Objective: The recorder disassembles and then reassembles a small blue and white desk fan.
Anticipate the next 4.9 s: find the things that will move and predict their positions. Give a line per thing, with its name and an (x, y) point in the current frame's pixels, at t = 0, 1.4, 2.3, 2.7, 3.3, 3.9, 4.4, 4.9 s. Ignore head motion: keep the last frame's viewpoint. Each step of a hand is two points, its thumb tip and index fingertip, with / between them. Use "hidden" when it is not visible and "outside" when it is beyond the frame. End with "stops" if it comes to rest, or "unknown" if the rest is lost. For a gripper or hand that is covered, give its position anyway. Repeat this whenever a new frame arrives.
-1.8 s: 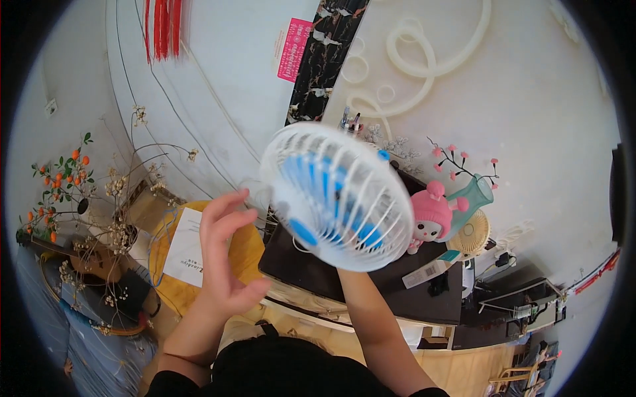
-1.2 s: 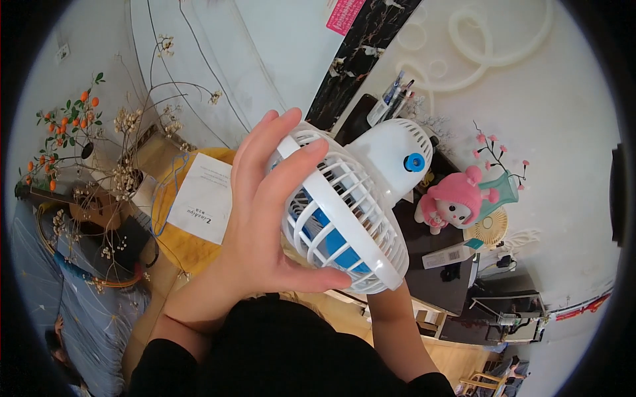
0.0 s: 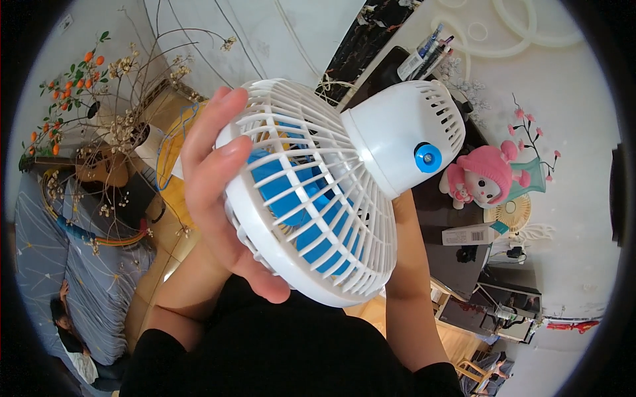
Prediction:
white desk fan with bright blue blades: (328, 184) (430, 89) (464, 96) (464, 96) (464, 96) hidden hidden hidden
left hand: (274, 310)/(223, 136) (366, 187)/(373, 142) (352, 176)/(369, 152) (342, 156)/(354, 130) (397, 350)/(400, 345) outside/(393, 392) outside outside
right hand: (432, 126)/(408, 99) (370, 122)/(388, 107) (367, 208)/(393, 187) (354, 257)/(375, 234) (379, 372)/(370, 373) outside outside outside

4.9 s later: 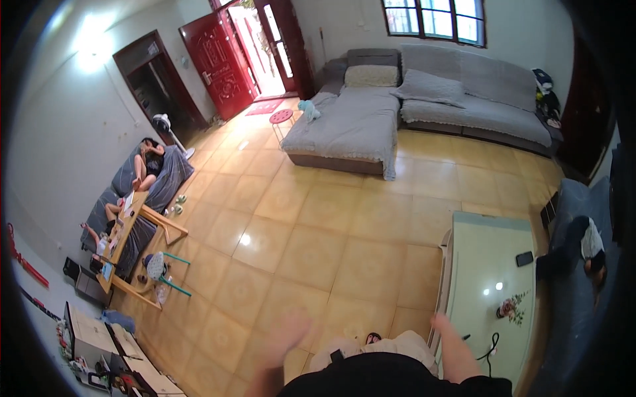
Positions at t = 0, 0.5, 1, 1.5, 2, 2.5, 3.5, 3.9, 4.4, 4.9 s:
round white mesh fan grille: hidden hidden hidden hidden (309, 111) (309, 111) (309, 111) (311, 114) (307, 124) (309, 122)
left hand: (313, 327)/(308, 321) (275, 211)/(280, 213) (290, 63)/(293, 55) (280, 57)/(283, 51) (259, 61)/(256, 63) (260, 61)/(253, 62) (295, 119)/(293, 122) (298, 129)/(296, 131) (352, 122)/(351, 122) (349, 120)/(348, 120)
right hand: (431, 319)/(434, 320) (400, 240)/(403, 241) (396, 210)/(395, 215) (357, 117)/(357, 121) (338, 126)/(340, 129) (323, 124)/(326, 126) (339, 127)/(341, 126) (320, 109)/(323, 111) (308, 114)/(309, 117) (312, 105)/(309, 106)

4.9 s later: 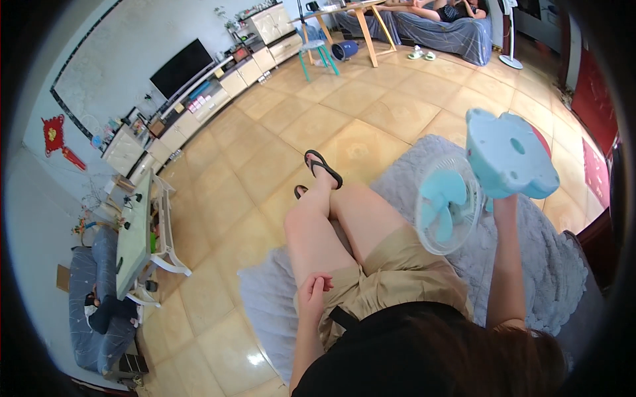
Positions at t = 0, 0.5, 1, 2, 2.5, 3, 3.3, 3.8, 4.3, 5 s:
light blue desk fan with bear-shaped base: (462, 194) (331, 255) (344, 239) (331, 236) (333, 233) (332, 237) (337, 241) (345, 248) (336, 240) (329, 237)
round white mesh fan grille: (462, 196) (427, 189) (373, 179) stops
left hand: (321, 279)/(330, 279) (286, 289)/(296, 279) (311, 274)/(309, 262) (295, 261)/(280, 251) (349, 222)/(346, 206) (352, 237)/(345, 212) (352, 237)/(345, 211) (349, 234)/(341, 211) (343, 242)/(330, 220) (336, 264)/(320, 235)
right hand: (490, 182)/(494, 173) (359, 217)/(357, 222) (386, 217)/(383, 222) (348, 248)/(345, 236) (361, 248)/(360, 244) (478, 329)/(483, 333) (446, 290)/(451, 293) (418, 267)/(425, 268) (470, 296)/(479, 297) (376, 241)/(367, 232)

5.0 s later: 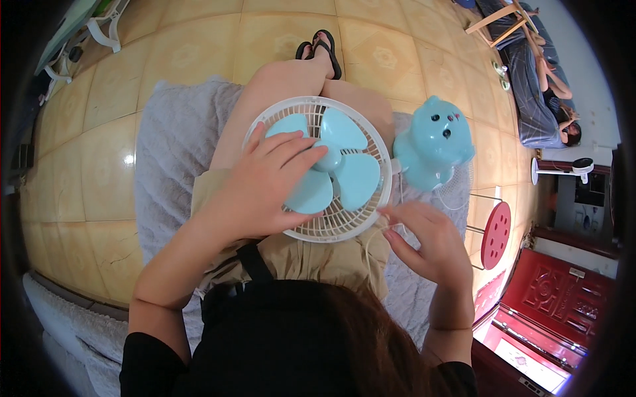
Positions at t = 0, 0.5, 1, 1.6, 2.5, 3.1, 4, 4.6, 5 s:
light blue desk fan with bear-shaped base: (333, 166) (344, 150) (347, 142) (341, 142) (339, 138) (344, 147) (321, 179) (317, 183) (326, 186)
left hand: (310, 211)/(325, 153) (315, 158)/(320, 117) (323, 116)/(326, 103) (322, 101)/(327, 103) (324, 89)/(318, 95) (330, 114)/(328, 123) (349, 95)/(335, 98) (350, 140)/(355, 112) (379, 168)/(388, 130)
right hand: (388, 241)/(389, 218) (357, 194)/(376, 153) (365, 168)/(397, 132) (366, 165)/(402, 128) (346, 200)/(342, 197) (353, 177)/(330, 161) (313, 221)/(307, 199) (322, 213)/(306, 203) (330, 219)/(315, 210)

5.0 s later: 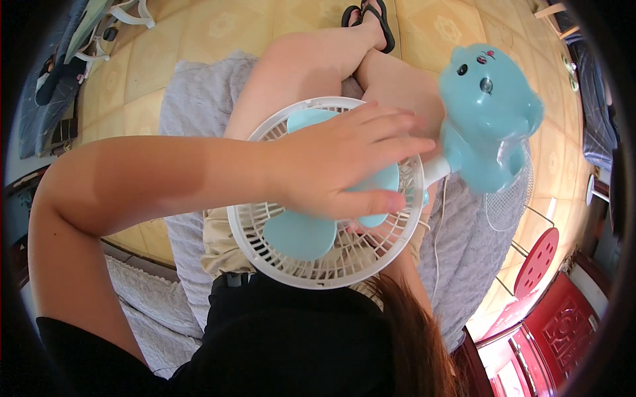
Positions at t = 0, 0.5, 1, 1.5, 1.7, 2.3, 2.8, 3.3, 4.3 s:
light blue desk fan with bear-shaped base: (343, 191) (342, 207) (342, 205) (339, 207) (342, 208) (342, 200) (340, 165) (342, 170) (327, 176)
left hand: (394, 199)/(423, 139) (343, 290)/(419, 258) (367, 181)/(401, 139) (364, 275)/(418, 262) (389, 201)/(417, 148) (385, 225)/(433, 176) (277, 98)/(292, 76) (245, 168)/(253, 148) (270, 269)/(285, 216)
right hand: (353, 219)/(339, 206) (357, 225)/(344, 211) (357, 226)/(345, 212) (360, 229)/(347, 215) (359, 228)/(347, 213) (357, 220)/(346, 205) (358, 204)/(349, 184) (403, 189)/(371, 162) (398, 188)/(361, 166)

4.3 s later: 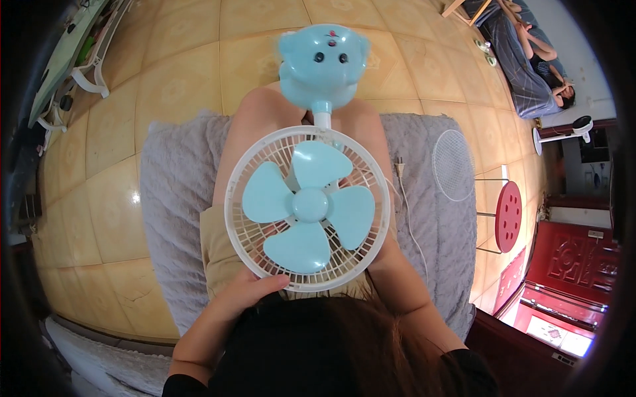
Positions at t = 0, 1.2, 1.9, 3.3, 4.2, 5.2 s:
light blue desk fan with bear-shaped base: (310, 194) (327, 203) (321, 201) (324, 193) (317, 197) (313, 198)
round white mesh fan grille: (453, 165) (453, 165) (452, 156) (312, 197) (307, 203) (300, 209)
left hand: (287, 282)/(282, 239) (257, 216)/(266, 211) (253, 185)/(263, 168) (248, 177)/(271, 168) (253, 181)/(270, 153) (255, 181)/(268, 155)
right hand: (366, 187)/(332, 182) (373, 164)/(364, 148) (447, 188)/(453, 180) (396, 168)/(389, 147) (387, 177)/(382, 149) (369, 178)/(363, 141)

